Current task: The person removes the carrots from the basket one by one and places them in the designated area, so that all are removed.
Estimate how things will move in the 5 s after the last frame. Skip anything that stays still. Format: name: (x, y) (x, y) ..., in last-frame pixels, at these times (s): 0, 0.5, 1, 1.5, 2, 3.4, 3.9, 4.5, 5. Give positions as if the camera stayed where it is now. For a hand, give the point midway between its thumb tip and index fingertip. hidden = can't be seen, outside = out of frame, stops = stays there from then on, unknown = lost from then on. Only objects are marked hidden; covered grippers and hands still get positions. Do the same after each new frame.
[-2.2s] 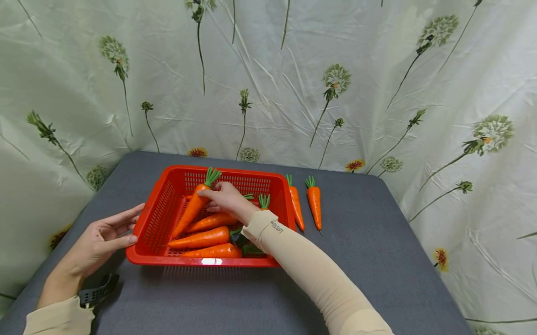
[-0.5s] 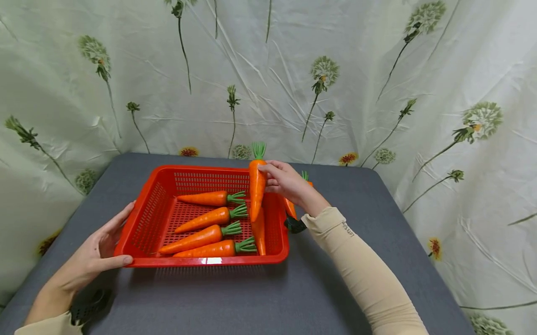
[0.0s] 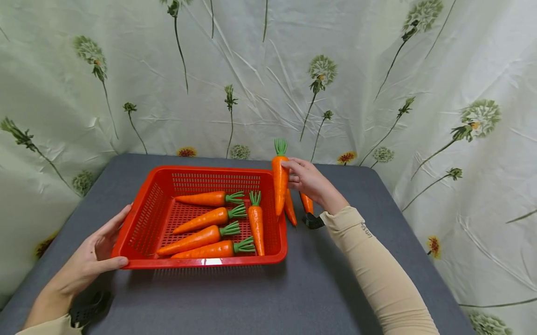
orange toy carrot with green top: (279, 180) (300, 180) (314, 183) (323, 187) (326, 194) (324, 200) stops
right hand: (279, 160) (299, 164) (313, 166) (322, 171) (328, 177) (324, 188) (324, 189) (325, 189) (328, 187)

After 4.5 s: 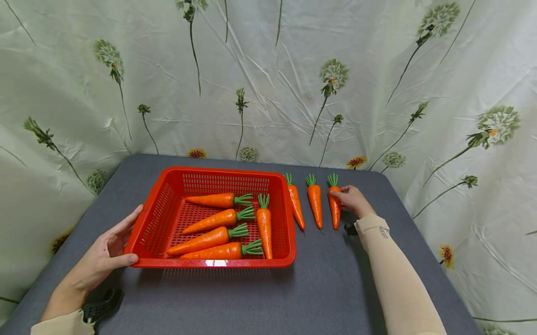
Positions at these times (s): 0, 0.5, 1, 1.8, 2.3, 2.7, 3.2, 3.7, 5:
right hand: (334, 193) (337, 191) (341, 183) (324, 168) (307, 168) (294, 169) (282, 174) (269, 181) (253, 209)

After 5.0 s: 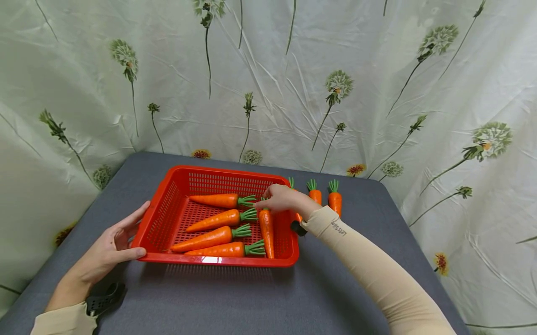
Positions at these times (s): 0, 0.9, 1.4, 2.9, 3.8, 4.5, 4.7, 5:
orange toy carrot with green top: (267, 231) (265, 230) (265, 232) (265, 233) (272, 227) (278, 218) (281, 214) (285, 209)
right hand: (258, 209) (256, 214) (255, 219) (256, 219) (262, 211) (272, 200) (275, 196) (278, 194)

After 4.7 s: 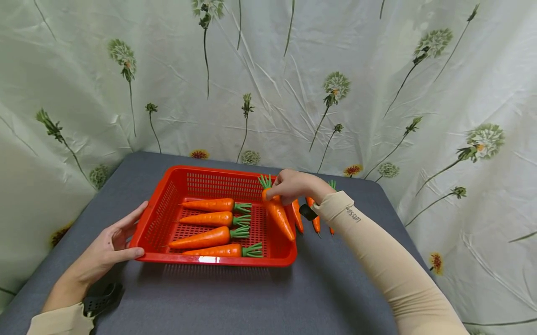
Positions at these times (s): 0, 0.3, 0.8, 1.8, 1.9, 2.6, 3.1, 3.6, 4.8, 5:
orange toy carrot with green top: (279, 214) (283, 209) (295, 203) (314, 199) (316, 197) (331, 198) (340, 200) (348, 205) (350, 215) (350, 213)
right hand: (273, 196) (277, 194) (287, 189) (311, 186) (313, 186) (327, 187) (335, 190) (346, 193) (349, 205) (349, 203)

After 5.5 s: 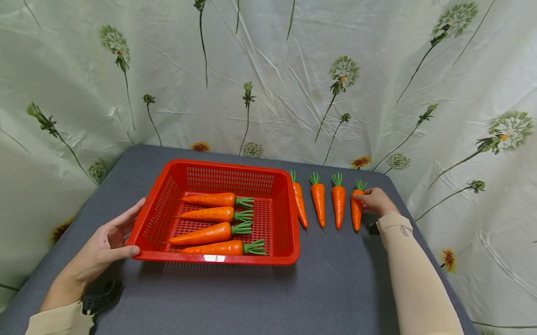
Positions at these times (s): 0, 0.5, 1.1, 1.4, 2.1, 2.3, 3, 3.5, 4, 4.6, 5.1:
right hand: (358, 197) (358, 197) (361, 198) (359, 198) (364, 191) (361, 185) (340, 168) (313, 167) (274, 178) (245, 190) (238, 194)

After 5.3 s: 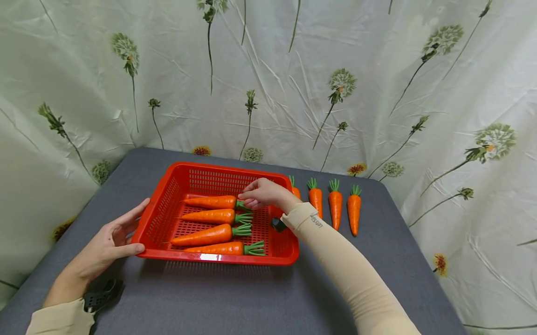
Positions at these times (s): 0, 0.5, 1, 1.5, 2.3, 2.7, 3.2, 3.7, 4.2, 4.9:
right hand: (237, 197) (233, 201) (229, 200) (225, 196) (226, 196) (228, 191) (227, 193) (223, 196) (217, 193) (217, 201)

